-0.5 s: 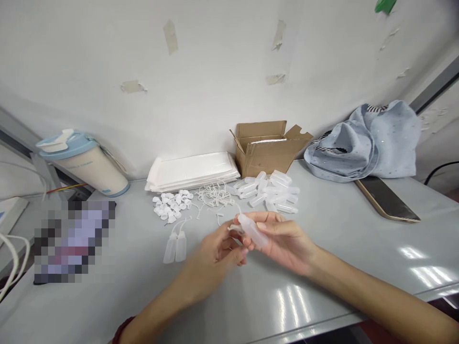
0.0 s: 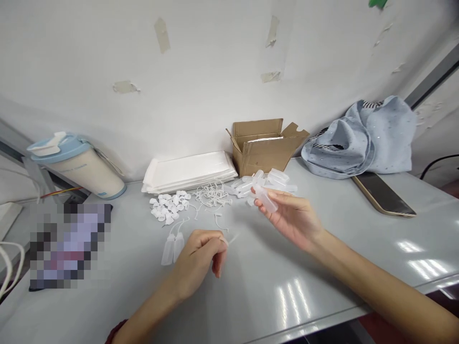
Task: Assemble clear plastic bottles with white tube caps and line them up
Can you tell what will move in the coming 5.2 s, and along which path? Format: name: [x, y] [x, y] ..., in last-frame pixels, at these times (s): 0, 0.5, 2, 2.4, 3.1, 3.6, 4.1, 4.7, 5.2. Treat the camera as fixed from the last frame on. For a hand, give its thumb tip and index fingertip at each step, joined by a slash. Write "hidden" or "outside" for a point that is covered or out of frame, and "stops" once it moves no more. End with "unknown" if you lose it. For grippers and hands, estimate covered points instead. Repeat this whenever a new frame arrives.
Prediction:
clear plastic bottle: [265, 199] [247, 226] [240, 229] [242, 227] [244, 232] [236, 238] [237, 231] [234, 231] [233, 235]
white cap with thin tube: [254, 184] [233, 215] [232, 219] [234, 214] [231, 224] [224, 227] [232, 220] stops
white cap with thin tube: [229, 240] [220, 227] hidden hidden hidden hidden hidden hidden hidden
left hand: [227, 239]/[220, 265] [221, 227]/[207, 197] [224, 232]/[233, 224] [238, 251]/[244, 220] [234, 231]/[235, 234] [225, 230]/[226, 241] [237, 244]/[241, 225] [235, 244]/[238, 225] [233, 246]/[239, 233]
right hand: [264, 195]/[258, 192] [248, 220]/[236, 220] [241, 228]/[235, 220] [243, 222]/[233, 212] [244, 235]/[231, 224] [234, 247]/[228, 228] [233, 236]/[236, 224] [232, 236]/[236, 224] [230, 245]/[234, 231]

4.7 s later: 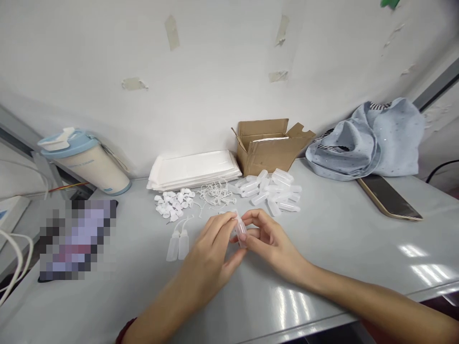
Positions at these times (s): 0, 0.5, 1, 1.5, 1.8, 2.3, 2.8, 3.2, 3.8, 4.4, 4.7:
clear plastic bottle: [241, 229] [239, 234] [204, 229] [196, 243] [194, 243] [192, 244] [190, 247] [191, 254] stops
white cap with thin tube: [237, 216] [237, 217] [201, 211] [195, 224] [195, 223] hidden hidden hidden hidden hidden hidden
white cap with thin tube: hidden hidden [227, 226] [227, 226] [227, 226] [227, 226] [227, 226] [227, 226] [227, 226] [234, 210] [238, 219]
left hand: [241, 242]/[244, 224] [239, 244]/[245, 231] [211, 240]/[205, 215] [198, 252]/[199, 231] [191, 255]/[200, 235] [190, 255]/[201, 236] [189, 261]/[200, 240] [204, 217]/[204, 221] [206, 216]/[206, 215] [211, 215]/[206, 216] [208, 209]/[206, 201]
right hand: [239, 234]/[242, 223] [235, 243]/[239, 230] [241, 232]/[240, 226] [239, 234]/[239, 226] [239, 237]/[238, 229] [239, 238]/[238, 231] [240, 237]/[238, 231] [246, 224]/[243, 222] [257, 205]/[251, 204] [241, 221]/[232, 214] [242, 229]/[239, 226]

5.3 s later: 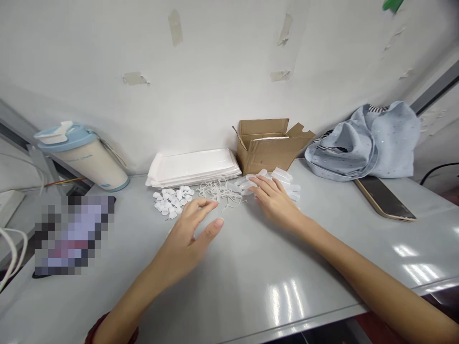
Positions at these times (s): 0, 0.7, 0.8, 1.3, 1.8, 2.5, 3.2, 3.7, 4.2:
clear plastic bottle: [252, 189] [253, 197] [249, 202] [247, 211] [248, 208] [244, 218] [243, 236] [226, 237] [202, 244]
white cap with thin tube: [216, 204] [224, 213] [224, 216] [228, 220] [229, 220] [237, 223] [237, 221] [223, 217] [201, 225]
left hand: [221, 217]/[221, 204] [202, 203]/[225, 210] [198, 199]/[224, 210] [197, 198]/[228, 214] [196, 199]/[229, 214] [208, 207]/[230, 216] [240, 249]/[244, 220] [225, 249]/[229, 223] [197, 253]/[207, 234]
right hand: [257, 197]/[248, 193] [261, 202]/[248, 206] [257, 205]/[249, 209] [248, 217]/[241, 205] [249, 215]/[241, 201] [245, 227]/[233, 209] [241, 225]/[228, 224] [240, 228]/[231, 221] [239, 225]/[236, 225]

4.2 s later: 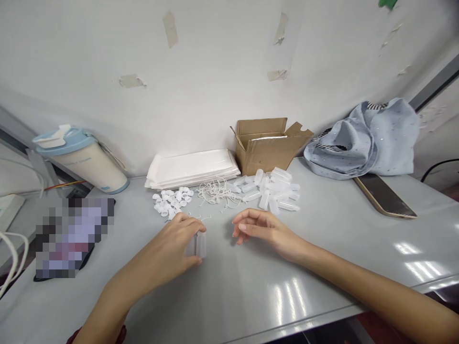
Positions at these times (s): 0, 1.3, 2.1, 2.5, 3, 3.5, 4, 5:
clear plastic bottle: [201, 245] [198, 244] [196, 246] [195, 236] stops
clear plastic bottle: hidden hidden hidden hidden [251, 197] [251, 197] [251, 199] [242, 227]
white cap with thin tube: hidden hidden [239, 202] [236, 202] [224, 216] [218, 213] [220, 211] [227, 220]
left hand: [196, 254]/[207, 235] [195, 252]/[207, 237] [188, 254]/[205, 239] [207, 242]/[210, 222] [222, 224]/[224, 218] [211, 220]/[217, 217] [213, 219]/[218, 221] [224, 228]/[232, 228]
right hand: [238, 226]/[235, 225] [248, 210]/[240, 208] [242, 215]/[237, 204] [245, 214]/[235, 205] [239, 246]/[224, 221] [243, 239]/[228, 224] [261, 202]/[247, 195] [241, 234]/[229, 218]

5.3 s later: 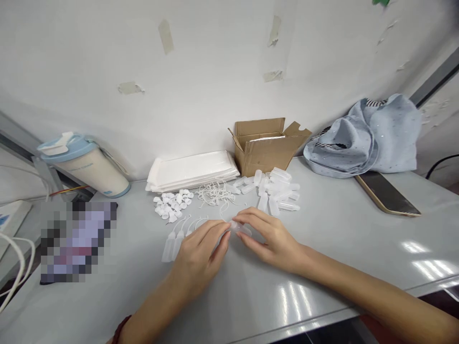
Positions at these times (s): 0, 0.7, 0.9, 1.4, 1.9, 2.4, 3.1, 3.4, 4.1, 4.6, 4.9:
clear plastic bottle: [242, 229] [240, 232] [240, 233] [237, 231] [235, 233] [238, 236] [207, 242] [206, 244] [205, 244] [207, 248] [207, 248]
white cap with thin tube: [230, 222] [233, 217] [232, 217] [231, 218] [231, 220] [234, 222] [208, 222] [209, 225] [209, 224] hidden hidden
left hand: [224, 234]/[234, 229] [228, 237]/[237, 225] [228, 237]/[237, 226] [242, 245]/[234, 221] [234, 237]/[233, 222] [235, 240]/[236, 221] [202, 252]/[213, 232] [205, 255]/[215, 234] [215, 252]/[216, 233] [218, 226]/[218, 217] [221, 228]/[224, 220]
right hand: [242, 234]/[231, 223] [239, 225]/[235, 220] [238, 227]/[236, 222] [237, 228]/[238, 225] [237, 230]/[240, 221] [236, 232]/[242, 223] [244, 219]/[246, 216] [243, 218]/[246, 216] [246, 212]/[245, 208] [239, 213]/[228, 206] [237, 216]/[230, 208]

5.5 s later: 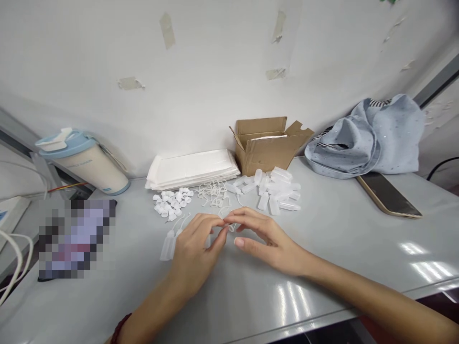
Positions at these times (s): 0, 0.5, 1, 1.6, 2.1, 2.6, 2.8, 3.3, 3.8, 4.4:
clear plastic bottle: [263, 201] [261, 198] [250, 211] [237, 228] [236, 227] [238, 235] [238, 236] [236, 232] [238, 232] [194, 203]
white cap with thin tube: [225, 222] [227, 225] [227, 221] [226, 221] [224, 221] [223, 227] [225, 226] [226, 222] [233, 218] [183, 191]
left hand: [222, 226]/[227, 227] [218, 225]/[223, 230] [220, 225]/[225, 228] [224, 227]/[228, 229] [226, 225]/[228, 226] [232, 231]/[235, 228] [233, 231]/[240, 229] [230, 228]/[229, 215] [241, 243]/[240, 223] [203, 210]/[191, 193]
right hand: [235, 238]/[222, 223] [264, 206]/[259, 209] [252, 214]/[244, 208] [240, 235]/[238, 225] [241, 234]/[237, 224] [238, 245]/[233, 231] [234, 246]/[234, 226] [236, 241]/[228, 221] [236, 230]/[232, 221] [232, 238]/[226, 233]

